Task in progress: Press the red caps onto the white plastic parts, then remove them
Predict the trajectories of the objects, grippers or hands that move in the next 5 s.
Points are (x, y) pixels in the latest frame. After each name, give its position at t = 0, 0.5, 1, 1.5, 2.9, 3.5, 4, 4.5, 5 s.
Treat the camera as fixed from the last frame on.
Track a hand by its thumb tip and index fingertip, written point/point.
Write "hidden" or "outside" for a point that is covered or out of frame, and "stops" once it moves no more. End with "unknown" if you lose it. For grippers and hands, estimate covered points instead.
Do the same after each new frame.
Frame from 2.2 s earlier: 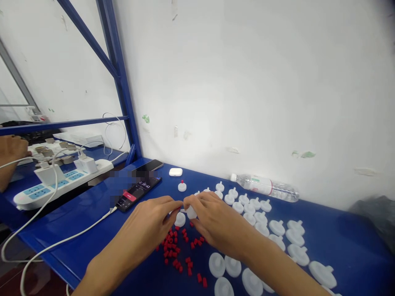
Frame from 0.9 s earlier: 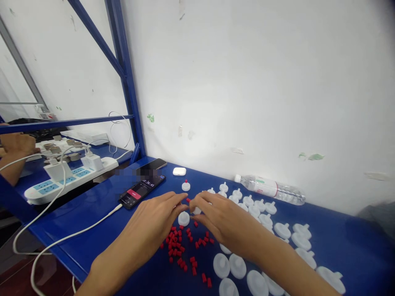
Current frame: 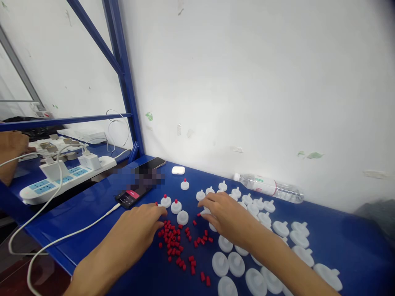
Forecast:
white plastic part: hidden (201, 211) (201, 209) (201, 214) (190, 198) (187, 202) (181, 208) (193, 198) (188, 200)
small red cap: hidden hidden hidden hidden (182, 193) (184, 195) (189, 192) (192, 190) hidden
left hand: (157, 221)/(166, 217) (159, 219)/(164, 224) (162, 213)/(164, 219) (165, 211)/(170, 217) (182, 197)/(186, 200) (175, 198)/(174, 215) (173, 202)/(171, 221) (150, 226)/(162, 207) (158, 222)/(161, 229)
right hand: (205, 214)/(199, 209) (197, 218)/(199, 211) (200, 215)/(198, 206) (199, 211)/(199, 210) (194, 206)/(192, 212) (193, 207)/(188, 217) (188, 212)/(184, 229) (190, 207)/(187, 195) (188, 201)/(181, 198)

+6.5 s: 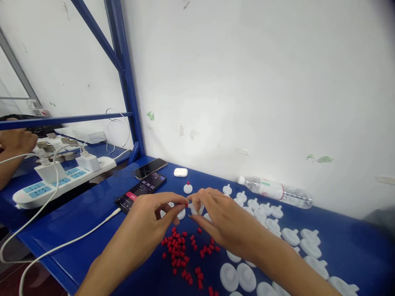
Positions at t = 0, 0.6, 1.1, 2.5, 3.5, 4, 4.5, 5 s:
white plastic part: (196, 207) (192, 203) (189, 208) (193, 205) (196, 208) (195, 216) stops
small red cap: (186, 204) hidden hidden (180, 203) (196, 206) (196, 210) stops
left hand: (185, 204)/(191, 204) (176, 201)/(180, 218) (169, 211)/(174, 227) (181, 198)/(173, 231) (171, 219)/(171, 196) (170, 225)/(173, 231) (169, 221)/(171, 230) (174, 212)/(176, 217)
right hand: (196, 215)/(195, 215) (201, 209)/(192, 225) (204, 215)/(192, 234) (193, 213)/(207, 220) (200, 211)/(192, 211) (208, 201)/(196, 195) (222, 189)/(216, 187) (215, 202)/(207, 199)

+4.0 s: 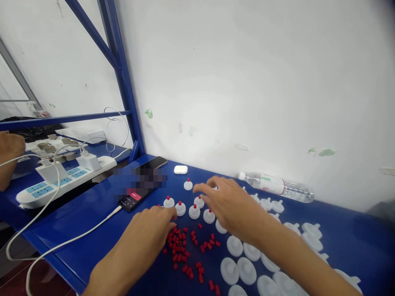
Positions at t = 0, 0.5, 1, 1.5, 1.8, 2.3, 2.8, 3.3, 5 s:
white plastic part: hidden (215, 192) (214, 193) (210, 186) (206, 197) (199, 199) (197, 199) (188, 205) (209, 191)
small red cap: hidden hidden hidden hidden (183, 194) (189, 198) (188, 197) hidden (208, 181)
left hand: (170, 221)/(174, 227) (169, 217)/(171, 226) (174, 209)/(176, 214) (180, 204)/(181, 209) (185, 196)/(185, 197) (188, 199)/(194, 198) (181, 198)/(187, 210) (182, 201)/(176, 229) (166, 179)/(176, 161)
right hand: (207, 197)/(195, 192) (222, 185)/(215, 183) (215, 198)/(207, 196) (212, 194)/(204, 188) (204, 201)/(198, 199) (202, 204)/(198, 205) (214, 203)/(203, 213) (217, 215)/(202, 230) (207, 196)/(203, 185)

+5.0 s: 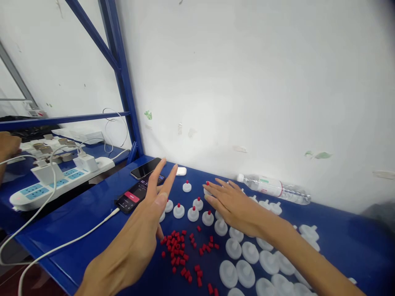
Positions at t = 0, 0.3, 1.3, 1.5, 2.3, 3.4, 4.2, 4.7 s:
white plastic part: hidden hidden hidden (218, 197) (203, 203) (213, 206) stops
white plastic part: hidden hidden hidden hidden hidden (226, 186) (226, 187) (211, 192)
small red cap: hidden hidden hidden hidden (192, 204) hidden (215, 200) (215, 200)
right hand: (207, 198)/(202, 186) (209, 200)/(202, 186) (215, 201)/(211, 202) (212, 204)/(210, 202) (210, 208)/(211, 208) (215, 203)/(210, 207) (225, 185)/(226, 196) (212, 197)/(208, 194)

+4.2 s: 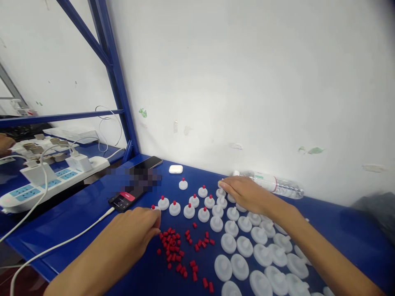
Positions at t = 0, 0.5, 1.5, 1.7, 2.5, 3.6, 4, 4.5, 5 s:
white plastic part: (222, 184) (206, 189) hidden hidden (212, 188) stops
white plastic part: (221, 193) (221, 193) (221, 193) (221, 193) (221, 193) (197, 211) (194, 201) (182, 204) hidden
small red cap: hidden (174, 194) hidden hidden (213, 183) stops
left hand: (155, 227)/(153, 237) (173, 195)/(175, 193) (174, 206)/(177, 224) (176, 203)/(174, 225) (153, 243)/(162, 246) (183, 214)/(185, 213) (179, 202)/(178, 216) (174, 202)/(169, 229) (159, 229)/(166, 228)
right hand: (221, 182)/(222, 192) (207, 194)/(202, 191) (191, 220)/(181, 238) (195, 216)/(180, 227) (220, 185)/(220, 186) (188, 227)/(189, 205) (186, 217)/(182, 197) (184, 218)/(176, 216) (214, 182)/(209, 187)

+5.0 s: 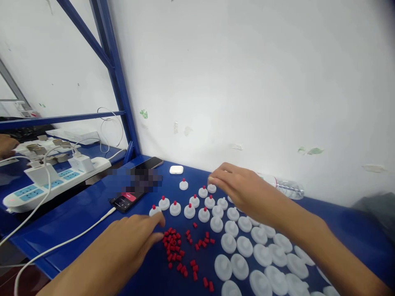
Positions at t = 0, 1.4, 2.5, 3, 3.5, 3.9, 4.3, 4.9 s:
white plastic part: (222, 203) hidden (193, 203) (205, 201) (214, 200) (219, 199) hidden hidden
white plastic part: (217, 211) (217, 211) (217, 211) (217, 211) (217, 211) (217, 211) (218, 213) (206, 212)
left hand: (160, 228)/(166, 227) (175, 210)/(178, 216) (176, 204)/(174, 223) (175, 205)/(173, 228) (157, 229)/(168, 228) (162, 227)/(165, 239) (164, 224)/(164, 237) (180, 206)/(184, 207)
right hand: (214, 182)/(209, 187) (220, 187)/(220, 190) (185, 212)/(187, 211) (194, 211)/(183, 229) (215, 189)/(214, 197) (219, 195)/(216, 199) (221, 210)/(220, 213) (202, 217)/(200, 212)

